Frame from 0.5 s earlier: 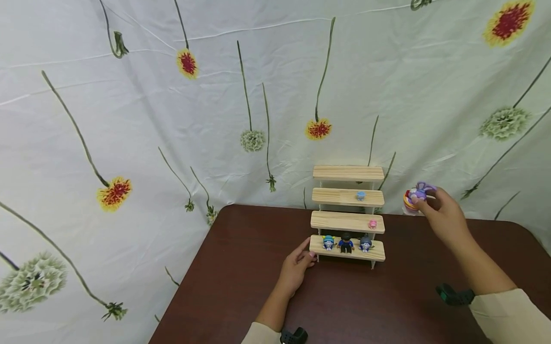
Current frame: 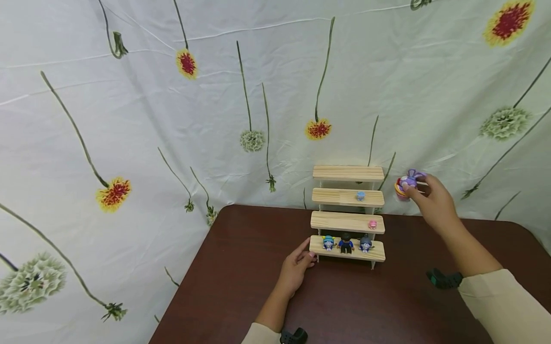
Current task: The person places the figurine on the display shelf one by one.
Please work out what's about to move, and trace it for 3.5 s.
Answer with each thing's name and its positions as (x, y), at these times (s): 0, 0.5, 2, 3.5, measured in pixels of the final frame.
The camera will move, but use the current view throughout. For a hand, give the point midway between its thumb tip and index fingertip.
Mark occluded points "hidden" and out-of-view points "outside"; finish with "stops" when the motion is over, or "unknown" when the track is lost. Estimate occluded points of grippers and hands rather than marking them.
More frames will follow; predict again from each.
purple rabbit figurine: (407, 184) (400, 170) (378, 160) (379, 161)
right hand: (396, 179) (389, 166) (369, 156) (390, 164)

